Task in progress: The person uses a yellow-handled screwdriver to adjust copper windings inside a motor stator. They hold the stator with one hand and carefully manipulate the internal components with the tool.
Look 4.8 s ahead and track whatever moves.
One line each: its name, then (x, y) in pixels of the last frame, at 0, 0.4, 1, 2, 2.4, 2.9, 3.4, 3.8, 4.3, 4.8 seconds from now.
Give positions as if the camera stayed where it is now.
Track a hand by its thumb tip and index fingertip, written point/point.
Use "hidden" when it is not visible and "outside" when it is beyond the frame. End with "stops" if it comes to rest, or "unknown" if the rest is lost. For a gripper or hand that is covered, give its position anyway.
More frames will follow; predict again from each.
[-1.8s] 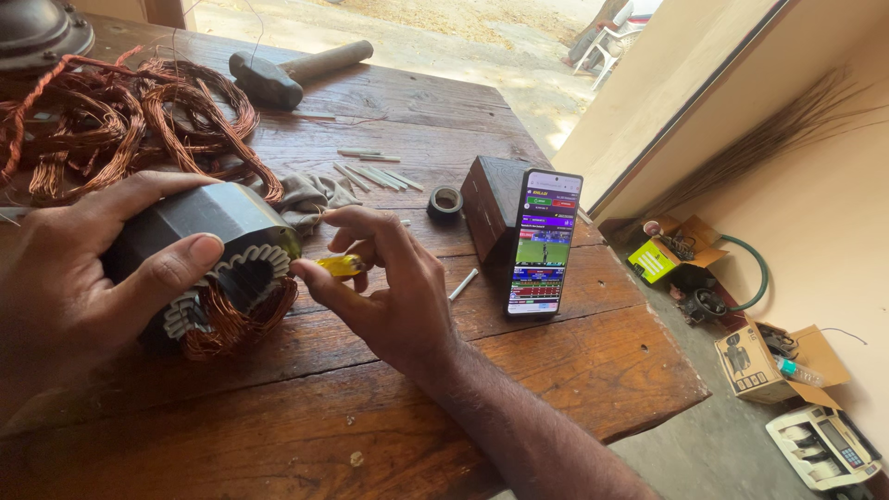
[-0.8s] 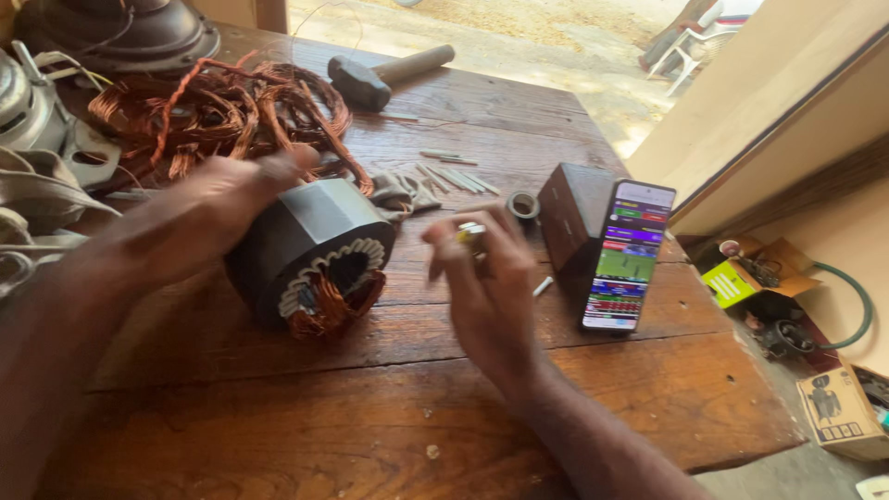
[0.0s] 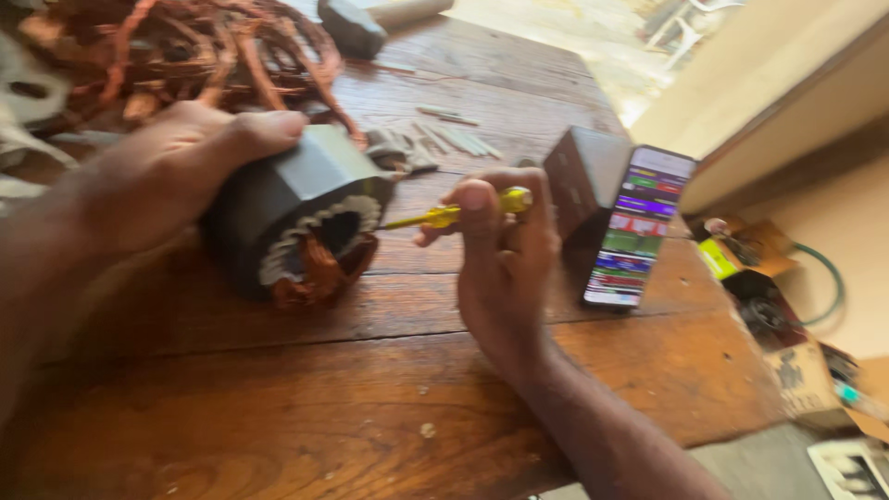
yellow-handled screwdriver: (453, 212) (445, 223) (450, 225) (448, 219) (440, 237) (447, 217) (456, 234) (460, 227) (451, 227) (452, 223)
left hand: (291, 127)/(308, 200) (289, 123)/(297, 215) (276, 121)/(285, 205) (284, 118)/(292, 203) (284, 117)/(292, 202) (289, 112)/(312, 178) (281, 115)/(291, 185) (276, 123)/(267, 202) (280, 122)/(279, 198) (278, 121)/(293, 144)
right hand: (472, 192)/(466, 193) (476, 204)/(459, 197) (470, 218)/(456, 197) (481, 215)/(467, 196) (467, 253)/(456, 228) (500, 200)/(468, 202) (494, 223)/(475, 207) (499, 218)/(484, 198) (484, 220)/(468, 199) (488, 216)/(473, 194)

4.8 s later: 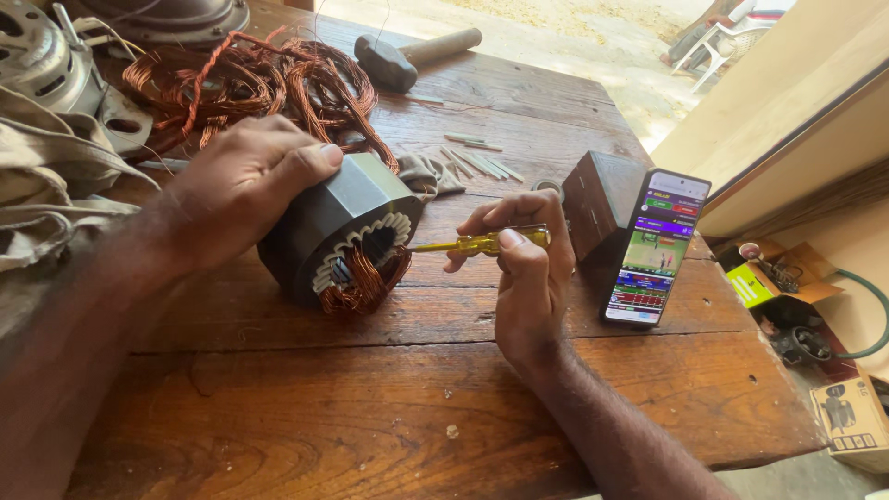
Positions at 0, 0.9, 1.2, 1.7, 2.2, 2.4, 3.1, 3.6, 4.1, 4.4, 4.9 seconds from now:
yellow-handled screwdriver: (479, 243) (471, 243) (469, 254) (447, 259) (425, 265) (423, 260) (418, 283) (410, 280) (415, 280) (414, 285) (493, 240)
left hand: (329, 153)/(337, 171) (357, 175)/(371, 174) (361, 174)/(376, 172) (357, 176)/(370, 173) (353, 172)/(377, 171) (356, 175)/(374, 182) (344, 181)/(351, 185) (340, 180)/(328, 221) (291, 132)/(278, 199) (297, 140)/(302, 197) (336, 154)/(331, 181)
right hand: (512, 237)/(499, 216) (508, 234)/(484, 223) (498, 250)/(480, 240) (488, 243)/(457, 240) (437, 280)/(408, 261) (444, 268)/(414, 258) (376, 282)/(368, 265) (362, 307)/(353, 274) (364, 307)/(362, 283) (380, 294)/(374, 286) (465, 218)/(473, 221)

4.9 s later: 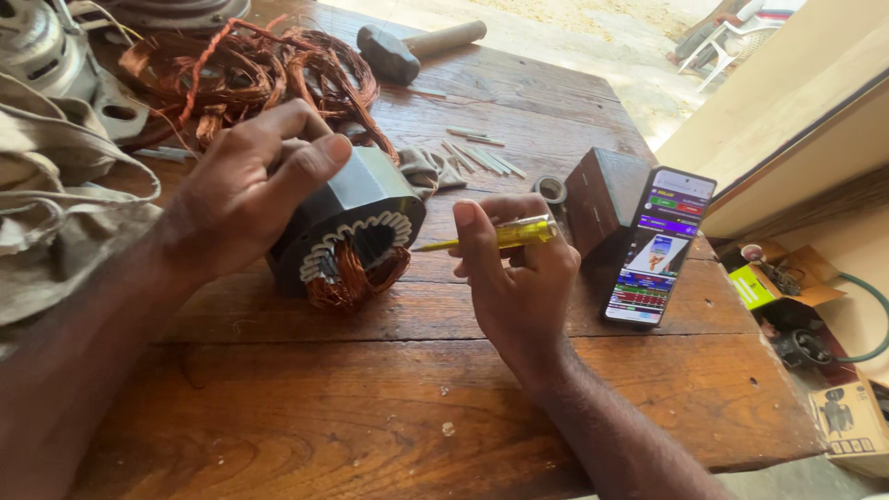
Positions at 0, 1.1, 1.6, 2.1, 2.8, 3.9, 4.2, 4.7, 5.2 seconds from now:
yellow-handled screwdriver: (493, 237) (474, 232) (468, 233) (464, 238) (465, 241) (422, 281) (428, 268) (428, 286) (417, 279)
left hand: (333, 146)/(329, 173) (330, 156)/(337, 207) (331, 156)/(335, 208) (334, 156)/(343, 204) (331, 157)/(341, 201) (335, 157)/(330, 213) (339, 162)/(347, 211) (323, 166)/(317, 177) (293, 123)/(279, 186)
right hand: (465, 214)/(474, 217) (463, 209)/(456, 221) (468, 199)/(461, 221) (457, 208)/(453, 227) (456, 208)/(455, 228) (384, 274)/(396, 268) (388, 253)/(387, 243) (381, 277)/(372, 264) (377, 273)/(367, 240)

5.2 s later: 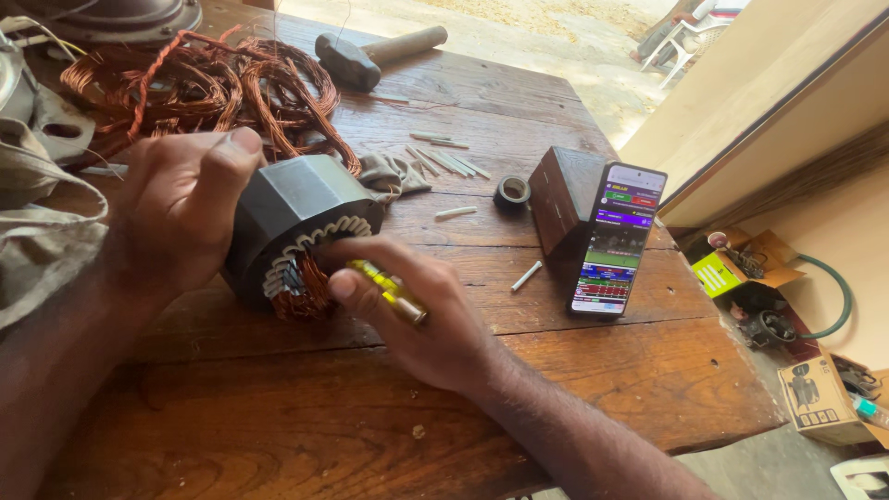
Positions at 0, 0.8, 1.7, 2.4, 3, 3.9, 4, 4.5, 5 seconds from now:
yellow-handled screwdriver: (381, 285) (360, 306) (377, 305) (435, 277) (449, 268) (443, 250) (446, 251) (470, 248) (381, 306)
left hand: (244, 134)/(235, 199) (249, 133)/(261, 207) (222, 125)/(257, 184) (254, 137)/(252, 204) (270, 146)/(268, 217) (274, 146)/(269, 216) (274, 146)/(269, 214) (277, 151)/(282, 212) (287, 150)/(302, 218)
right hand: (338, 281)/(329, 248) (315, 326)/(324, 278) (318, 315)/(329, 297) (394, 232)/(399, 252) (415, 224)/(418, 255) (428, 212)/(431, 239) (429, 213)/(427, 241) (462, 195)/(451, 241) (303, 312)/(325, 241)

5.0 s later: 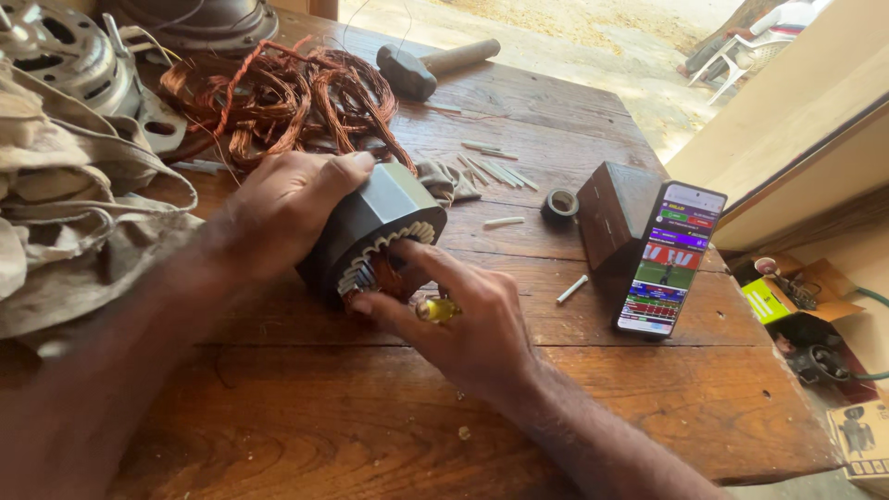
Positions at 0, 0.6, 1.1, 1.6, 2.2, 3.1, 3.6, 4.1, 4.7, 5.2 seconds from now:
motor stator with copper windings: (372, 233) (364, 237) (361, 239) (360, 238) (366, 239) (362, 243) (360, 245) (350, 243) (350, 244) (362, 245)
yellow-handled screwdriver: (436, 310) (449, 286) (442, 280) (446, 287) (455, 293) (449, 257) (444, 245) (433, 242) (442, 252) (422, 274)
left hand: (358, 156)/(362, 221) (316, 218)/(342, 216) (310, 221)/(343, 198) (314, 216)/(339, 200) (328, 217)/(355, 200) (337, 232)/(366, 227) (317, 218)/(360, 225) (304, 209)/(337, 218) (304, 215)/(330, 230) (348, 223)/(351, 208)
right hand: (364, 310)/(387, 244) (406, 278)/(407, 238) (389, 287)/(387, 242) (392, 280)/(400, 235) (387, 286)/(396, 254) (404, 254)/(380, 251) (416, 242)/(404, 273) (401, 240)/(407, 284) (402, 260)/(395, 269) (394, 279)/(437, 176)

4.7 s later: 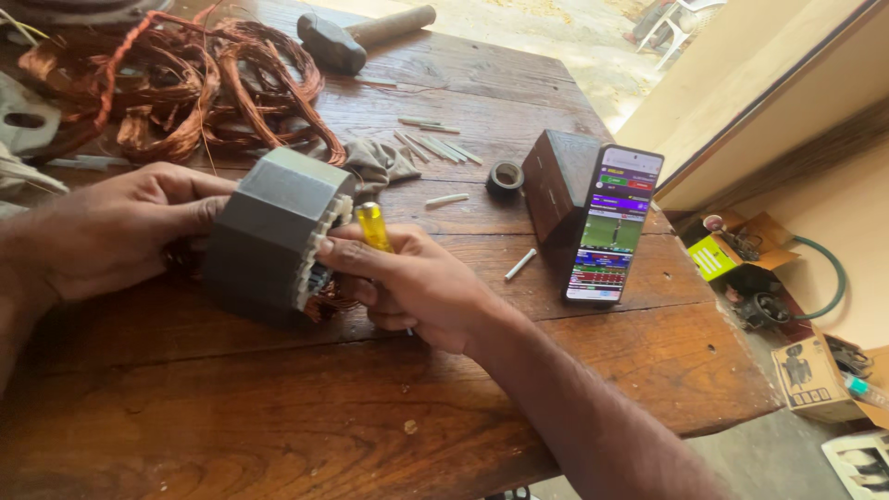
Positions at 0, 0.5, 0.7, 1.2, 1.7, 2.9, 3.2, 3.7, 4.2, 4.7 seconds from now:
motor stator with copper windings: (278, 236) (286, 236) (286, 237) (286, 235) (291, 238) (315, 231) (305, 233) (292, 237) (287, 235) (306, 236)
yellow-handled screwdriver: (376, 236) (353, 262) (351, 266) (353, 254) (373, 222) (357, 339) (420, 249) (404, 266) (389, 276) (391, 283)
left hand: (226, 208)/(261, 221) (272, 213)/(273, 196) (267, 223)/(265, 199) (280, 206)/(282, 128) (276, 194)/(303, 140) (262, 213)/(268, 207) (272, 226)/(269, 199) (254, 219)/(291, 207) (249, 181)/(285, 189) (257, 183)/(283, 226)
right hand: (331, 248)/(327, 258) (326, 270)/(355, 153) (336, 274)/(341, 152) (327, 266)/(351, 171) (347, 233)/(347, 178) (372, 305)/(343, 286) (361, 239)/(366, 224) (353, 253)/(338, 244) (338, 258)/(336, 233) (330, 266)/(325, 244)

